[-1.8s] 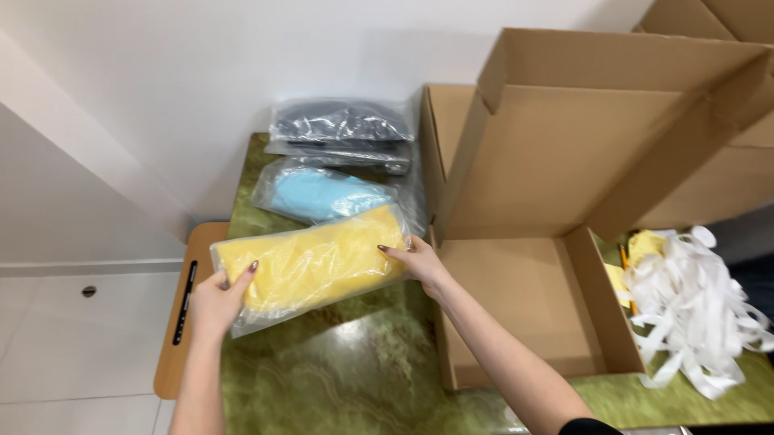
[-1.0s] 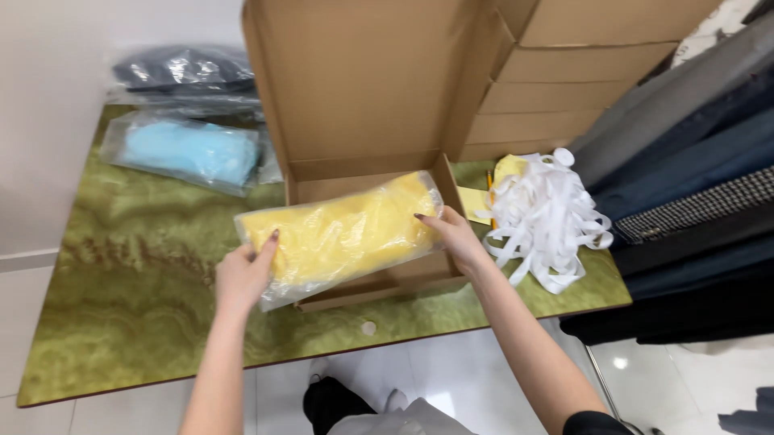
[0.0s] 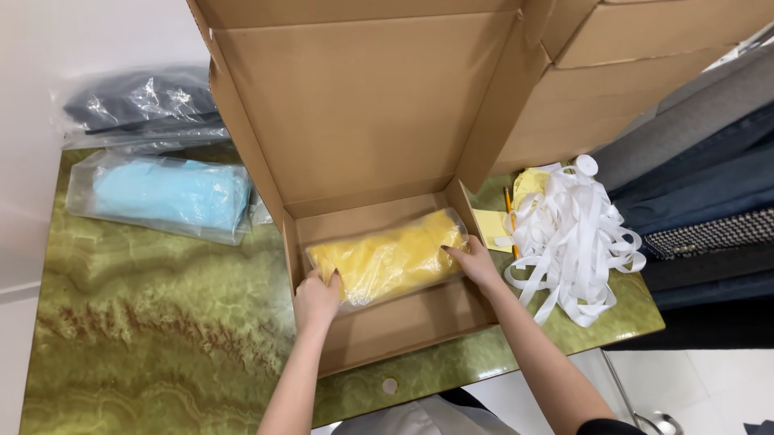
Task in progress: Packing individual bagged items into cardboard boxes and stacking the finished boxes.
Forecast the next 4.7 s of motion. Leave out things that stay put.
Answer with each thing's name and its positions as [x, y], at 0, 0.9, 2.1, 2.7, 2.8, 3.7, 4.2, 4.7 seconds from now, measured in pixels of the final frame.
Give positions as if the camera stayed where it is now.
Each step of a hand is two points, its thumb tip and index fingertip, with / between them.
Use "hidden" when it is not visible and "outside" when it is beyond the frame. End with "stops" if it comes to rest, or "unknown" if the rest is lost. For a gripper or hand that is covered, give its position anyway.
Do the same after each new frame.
brown cardboard mailer box: [375, 199] [382, 207] [404, 284] [404, 301] [402, 298] [403, 292] [423, 240] [407, 195]
left hand: [336, 273]/[323, 278] [268, 146]/[226, 144] [306, 362]/[275, 326] [303, 433]/[315, 390] outside/[319, 389] [294, 424]/[300, 360] [249, 272]/[256, 237] [259, 188]/[256, 216]
right hand: [440, 250]/[452, 241] [496, 116]/[517, 109] [530, 274]/[544, 244] [542, 347]/[530, 318] [542, 361]/[516, 323] [571, 338]/[537, 293] [584, 198]/[562, 170] [561, 141]/[552, 160]

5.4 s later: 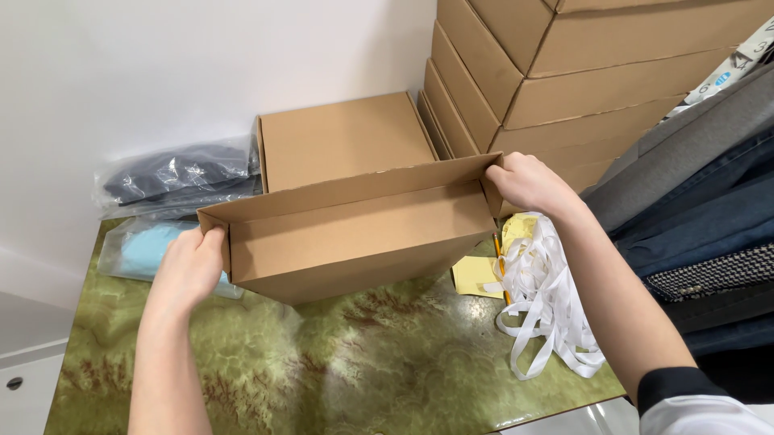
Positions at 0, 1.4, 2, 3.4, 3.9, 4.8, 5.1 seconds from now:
brown cardboard mailer box: [360, 230] [381, 308] [376, 326] [378, 328] [385, 342] [359, 219] [353, 186]
left hand: [222, 232]/[228, 259] [263, 370]/[221, 327] [290, 421]/[272, 402] [310, 415]/[291, 395] [275, 420]/[273, 389] [230, 287]/[218, 264] [243, 241]/[237, 231]
right hand: [493, 172]/[501, 196] [500, 310]/[511, 236] [485, 356]/[493, 321] [463, 358]/[471, 335] [502, 350]/[491, 334] [489, 232]/[490, 212] [452, 204]/[465, 184]

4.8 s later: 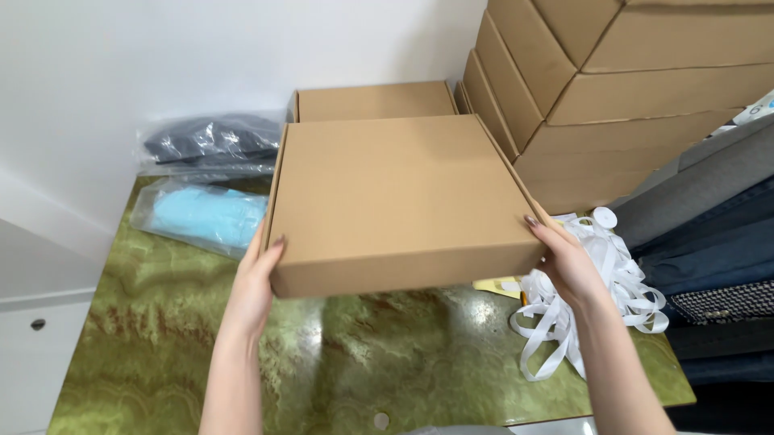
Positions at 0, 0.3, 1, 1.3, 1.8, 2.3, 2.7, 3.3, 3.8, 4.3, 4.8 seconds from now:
brown cardboard mailer box: [397, 199] [391, 166] [385, 129] [385, 117] [385, 120] [388, 129] stops
left hand: [282, 241]/[268, 222] [289, 205]/[281, 196] [342, 174]/[335, 157] [343, 158]/[335, 142] [352, 167]/[335, 148] [374, 220]/[357, 184] [388, 260]/[368, 226] [444, 375]/[413, 340] outside/[437, 405] outside outside
right hand: [530, 222]/[530, 204] [493, 192]/[507, 175] [427, 170]/[438, 147] [423, 155]/[436, 135] [426, 164]/[436, 141] [431, 225]/[439, 193] [437, 262]/[445, 230] [508, 387]/[503, 340] outside/[519, 398] outside outside

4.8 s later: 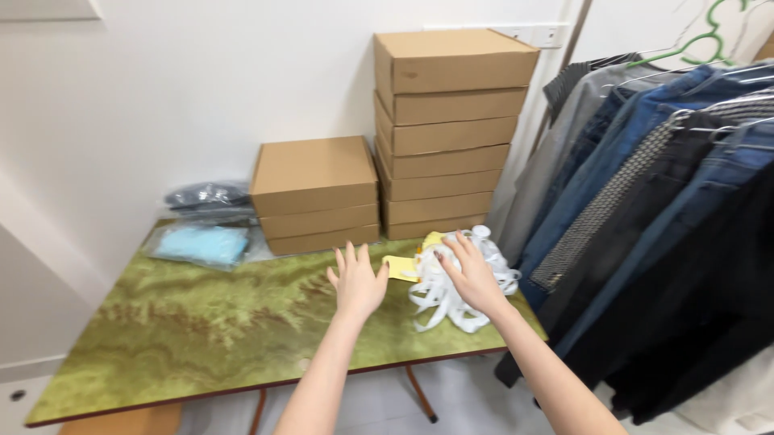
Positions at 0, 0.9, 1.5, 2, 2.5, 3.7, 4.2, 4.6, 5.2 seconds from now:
brown cardboard mailer box: [453, 58] [453, 58] [453, 58] [456, 52] [465, 56] [504, 130] [495, 227] [509, 297] [540, 404]
left hand: [385, 264]/[365, 246] [465, 144]/[434, 125] [414, 42]/[385, 42] [401, 38]/[390, 52] [409, 49]/[409, 52] [429, 182]/[412, 161] [412, 286]/[394, 264] [435, 370]/[413, 339] outside
right hand: [441, 256]/[441, 242] [542, 134]/[561, 112] [538, 32]/[562, 25] [517, 36]/[532, 34] [532, 46]/[532, 42] [595, 163]/[602, 139] [601, 262]/[610, 235] [631, 332]/[631, 302] outside/[690, 411]

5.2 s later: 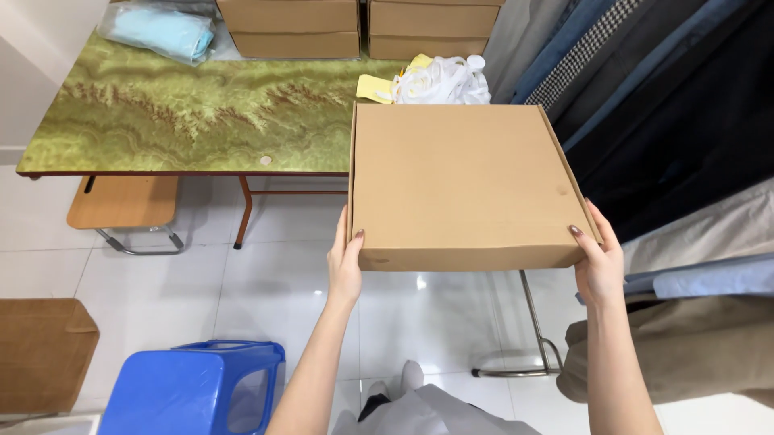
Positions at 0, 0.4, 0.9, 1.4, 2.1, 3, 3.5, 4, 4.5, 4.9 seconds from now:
brown cardboard mailer box: [462, 187] [447, 216] [391, 210] [292, 173] [286, 113] [298, 105] [295, 102] [291, 105] [282, 68] [279, 39]
left hand: [360, 234]/[346, 206] [340, 264]/[328, 235] [288, 258]/[274, 236] [165, 204]/[167, 186] [179, 114]/[180, 107] [198, 102]/[203, 113] [184, 78]/[193, 97] [182, 78]/[178, 113] outside/[152, 7] outside
right hand: [574, 227]/[591, 202] [553, 254]/[569, 228] [486, 223]/[496, 199] [353, 171]/[367, 154] [326, 100]/[339, 93] [314, 83]/[327, 97] [313, 77]/[326, 95] [302, 71]/[316, 101] outside/[314, 23] outside

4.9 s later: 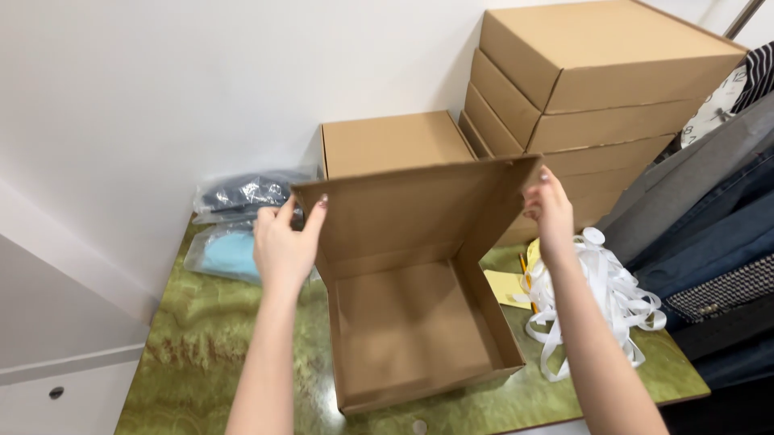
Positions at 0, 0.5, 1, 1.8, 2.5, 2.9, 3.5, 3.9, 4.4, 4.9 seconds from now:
brown cardboard mailer box: [411, 278] [410, 260] [412, 256] [422, 251] stops
light blue item in clear plastic bag: [226, 253] [226, 253] [226, 253] [226, 253] [226, 253] [239, 248] [239, 261] [205, 295] [203, 304] [187, 343]
left hand: [325, 203]/[297, 201] [351, 210]/[293, 186] [351, 210]/[303, 186] [307, 305]/[278, 299] [189, 274]/[170, 278] [191, 257]/[179, 268] [186, 278]/[182, 283] [148, 326]/[146, 345] [157, 321]/[158, 335] [132, 374]/[133, 388]
right hand: [541, 178]/[540, 170] [470, 195]/[516, 172] [464, 194]/[504, 173] [397, 271]/[398, 236] [268, 274]/[300, 263] [275, 253]/[302, 257] [283, 267]/[292, 276] [253, 267]/[272, 279] [247, 275]/[283, 275] [245, 309]/[271, 306]

